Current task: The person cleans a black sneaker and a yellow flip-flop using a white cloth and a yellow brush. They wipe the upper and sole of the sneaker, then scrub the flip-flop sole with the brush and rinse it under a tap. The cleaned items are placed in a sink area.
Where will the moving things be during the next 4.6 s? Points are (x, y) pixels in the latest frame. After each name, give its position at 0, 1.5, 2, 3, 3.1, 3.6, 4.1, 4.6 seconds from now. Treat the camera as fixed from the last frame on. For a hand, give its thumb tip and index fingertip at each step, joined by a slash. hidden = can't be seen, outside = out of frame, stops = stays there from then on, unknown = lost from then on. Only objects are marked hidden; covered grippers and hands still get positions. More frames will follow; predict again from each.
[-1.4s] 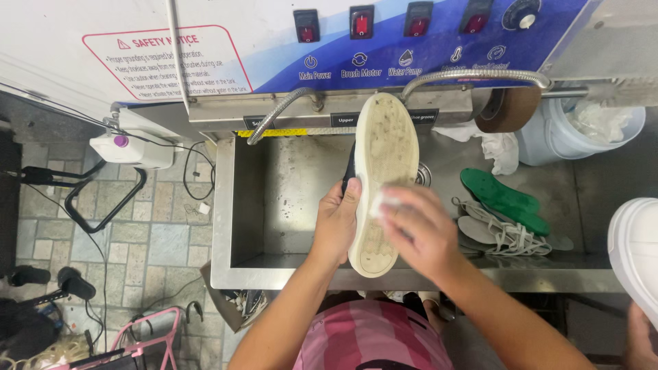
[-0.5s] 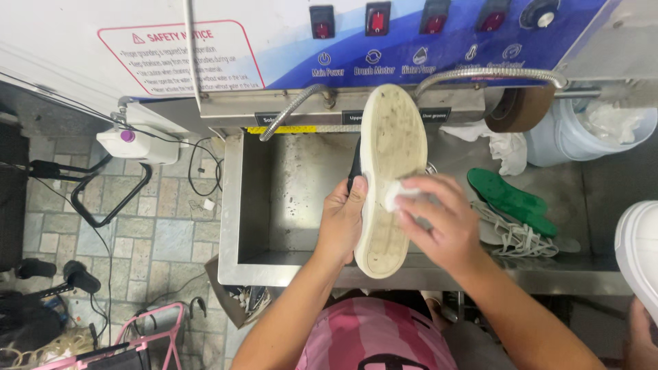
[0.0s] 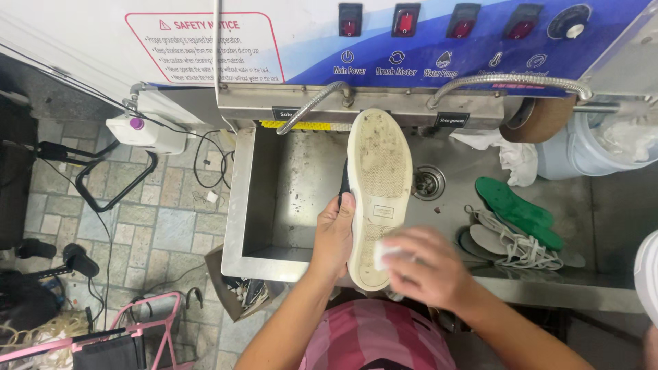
black slip-on sneaker with cream sole: (377, 197) (293, 201) (304, 203) (323, 181) (323, 188) (328, 211) (329, 211) (322, 207)
small white sponge: (387, 254) (418, 202) stops
left hand: (346, 197)/(367, 196) (268, 176)/(303, 167) (269, 173)/(306, 173) (298, 129)/(313, 122) (298, 142)/(318, 140) (272, 180)/(297, 167) (255, 207)/(265, 174) (240, 214)/(250, 175)
right hand: (388, 269)/(387, 259) (420, 74)/(439, 72) (362, 27)/(378, 44) (317, 181)/(317, 171) (320, 194)/(322, 179) (367, 247)/(361, 224) (396, 234)/(387, 207) (394, 227)/(387, 196)

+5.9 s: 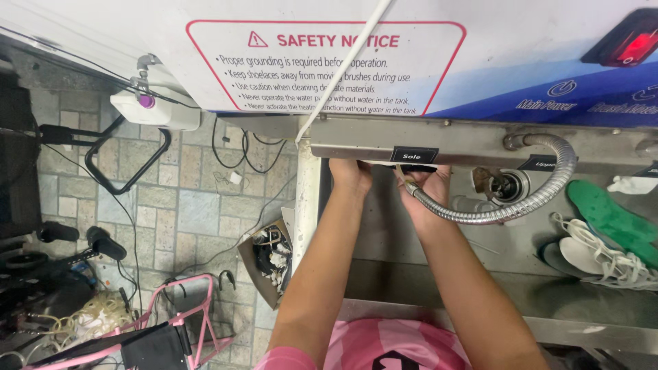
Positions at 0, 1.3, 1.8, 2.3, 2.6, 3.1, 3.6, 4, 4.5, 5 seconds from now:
black slip-on sneaker with cream sole: (396, 166) (382, 178) (383, 182) (458, 239) (481, 275) (474, 271) (424, 282) (418, 282) (418, 287) (453, 287)
left hand: (344, 133)/(353, 128) (330, 148)/(343, 136) (327, 156)/(342, 143) (370, 231)/(378, 221) (385, 304)/(379, 268) (387, 306)/(386, 278) (385, 323)/(380, 249) (367, 313)/(373, 256) (376, 319)/(371, 261) (442, 367)/(452, 273)
right hand: (443, 144)/(429, 149) (434, 156)/(419, 159) (431, 165)/(422, 174) (484, 255)/(464, 216) (502, 300)/(499, 232) (573, 284)/(544, 211) (612, 185)/(610, 174) (614, 59)/outside (607, 66)/(629, 79) (488, 278)/(478, 245)

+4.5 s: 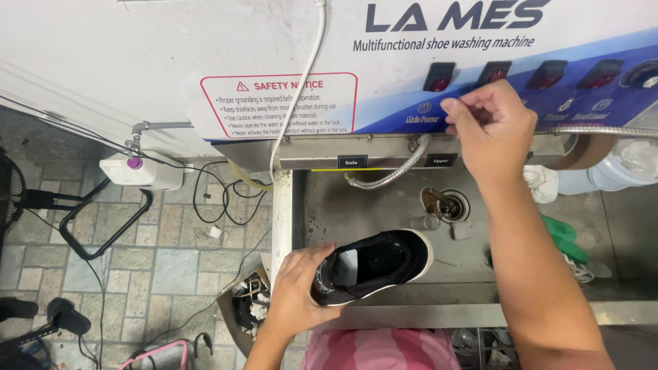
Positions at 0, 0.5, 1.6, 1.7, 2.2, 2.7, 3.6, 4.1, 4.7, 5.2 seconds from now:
black slip-on sneaker with cream sole: (370, 267) (404, 275) (384, 285) (396, 279) (449, 292) (440, 275) (444, 283) (420, 284) (416, 297) (405, 291)
small white sponge: (461, 230) (461, 230) (465, 241) (482, 256) (528, 306) (530, 279) (516, 250) (478, 271) (522, 269) (482, 266)
left hand: (341, 301)/(331, 248) (394, 327)/(392, 250) (372, 314)/(357, 285) (378, 309)/(370, 282) (434, 305)/(447, 277) (444, 272)/(452, 265) (442, 267)/(467, 252) (445, 273)/(443, 258) (463, 304)/(447, 284) (447, 296)/(442, 274)
right hand: (449, 99)/(463, 105) (436, 272)/(428, 249) (470, 236)/(461, 229) (487, 254)/(481, 245) (538, 303)/(517, 275) (547, 281)/(538, 285) (516, 265)/(528, 256) (491, 287)/(496, 276) (530, 285)/(535, 267) (490, 285)/(498, 272)

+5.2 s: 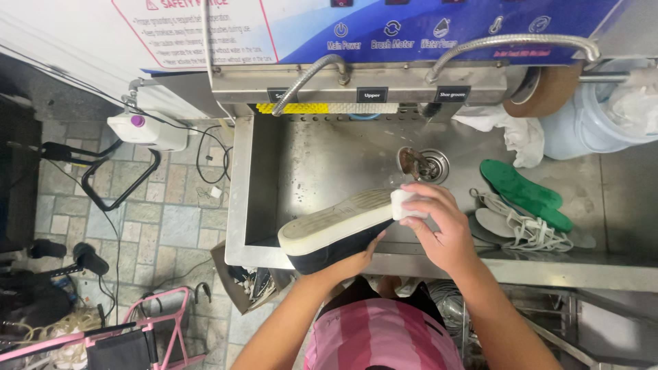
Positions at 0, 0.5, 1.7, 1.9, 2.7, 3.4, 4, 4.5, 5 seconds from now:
black slip-on sneaker with cream sole: (339, 228) (341, 213) (383, 209) (391, 214) (390, 215) (424, 217) (472, 236) (512, 239) (524, 195)
small white sponge: (405, 205) (393, 191) (467, 237) (462, 249) (426, 257) (488, 255) (491, 283) (529, 283) (506, 275)
left hand: (378, 236)/(377, 216) (374, 226)/(384, 207) (376, 217)/(384, 208) (386, 224)/(393, 217) (397, 247)/(404, 250) (413, 248)/(417, 241) (453, 240)/(443, 245) (429, 262)/(426, 196) (433, 228)/(427, 177)
right hand: (401, 218)/(406, 203) (393, 206)/(394, 192) (475, 233)/(468, 216) (444, 242)/(454, 207) (410, 257)/(407, 205) (470, 246)/(492, 206) (489, 265)/(483, 245) (532, 251)/(512, 254) (528, 263)/(501, 240)

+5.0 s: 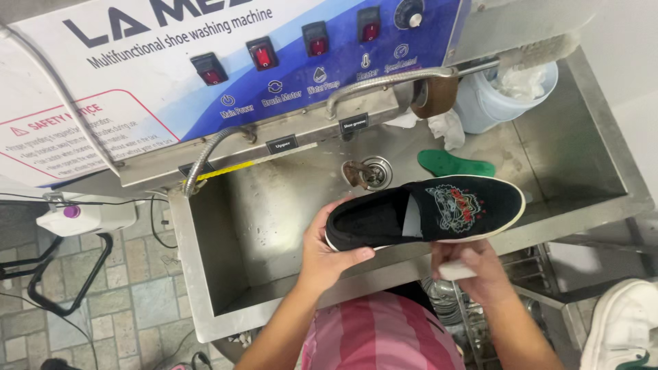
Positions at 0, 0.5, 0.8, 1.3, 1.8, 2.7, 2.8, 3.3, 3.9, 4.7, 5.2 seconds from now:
black slip-on sneaker with cream sole: (424, 213) (408, 229) (525, 244) outside outside outside outside stops
small white sponge: (455, 270) (398, 272) (429, 301) outside outside outside outside outside outside outside outside
white sneaker with green lining: (625, 329) (625, 329) (625, 329) (625, 329) (625, 329) (650, 314) (645, 313) outside stops
left hand: (371, 254)/(355, 205) (352, 242)/(356, 227) (406, 296)/(397, 268) outside outside (607, 284)/(606, 285) (607, 285)/(607, 283) outside outside outside outside
right hand: (468, 254)/(443, 237) (403, 258)/(401, 251) (445, 276)/(433, 263) outside outside outside outside outside outside outside outside

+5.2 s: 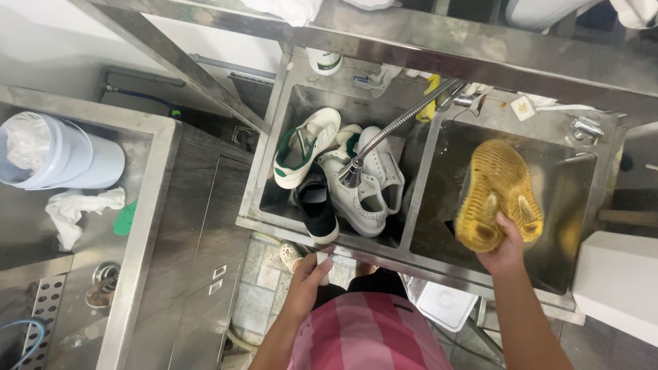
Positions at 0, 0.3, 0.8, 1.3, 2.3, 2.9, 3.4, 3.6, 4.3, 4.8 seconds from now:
small white sponge: (324, 264) (329, 264) (347, 262) (346, 264) hidden hidden hidden hidden (396, 219) (409, 260)
grey knit sneaker with yellow sole: (488, 195) (492, 189) (494, 191) (500, 189) (409, 217) (425, 203) (439, 189) (441, 183) (463, 177) (463, 177)
grey knit sneaker with yellow sole: (525, 206) (525, 206) (525, 206) (525, 206) (525, 206) (525, 206) (525, 206) (554, 215) (547, 205) (517, 194)
left hand: (328, 261)/(331, 250) (330, 257)/(330, 245) (353, 269)/(345, 250) (349, 271)/(353, 253) (410, 235)/(409, 211) (426, 244)/(414, 195) (453, 209)/(411, 189) (456, 211)/(410, 183) (421, 218)/(412, 206) (421, 258)/(420, 257)
right hand: (501, 215)/(488, 200) (520, 207)/(501, 188) (516, 213)/(499, 187) (497, 225)/(502, 193) (450, 264)/(512, 224) (454, 231)/(434, 214) (451, 232)/(481, 221) (454, 236)/(472, 222) (493, 209)/(502, 184) (494, 204)/(498, 184)

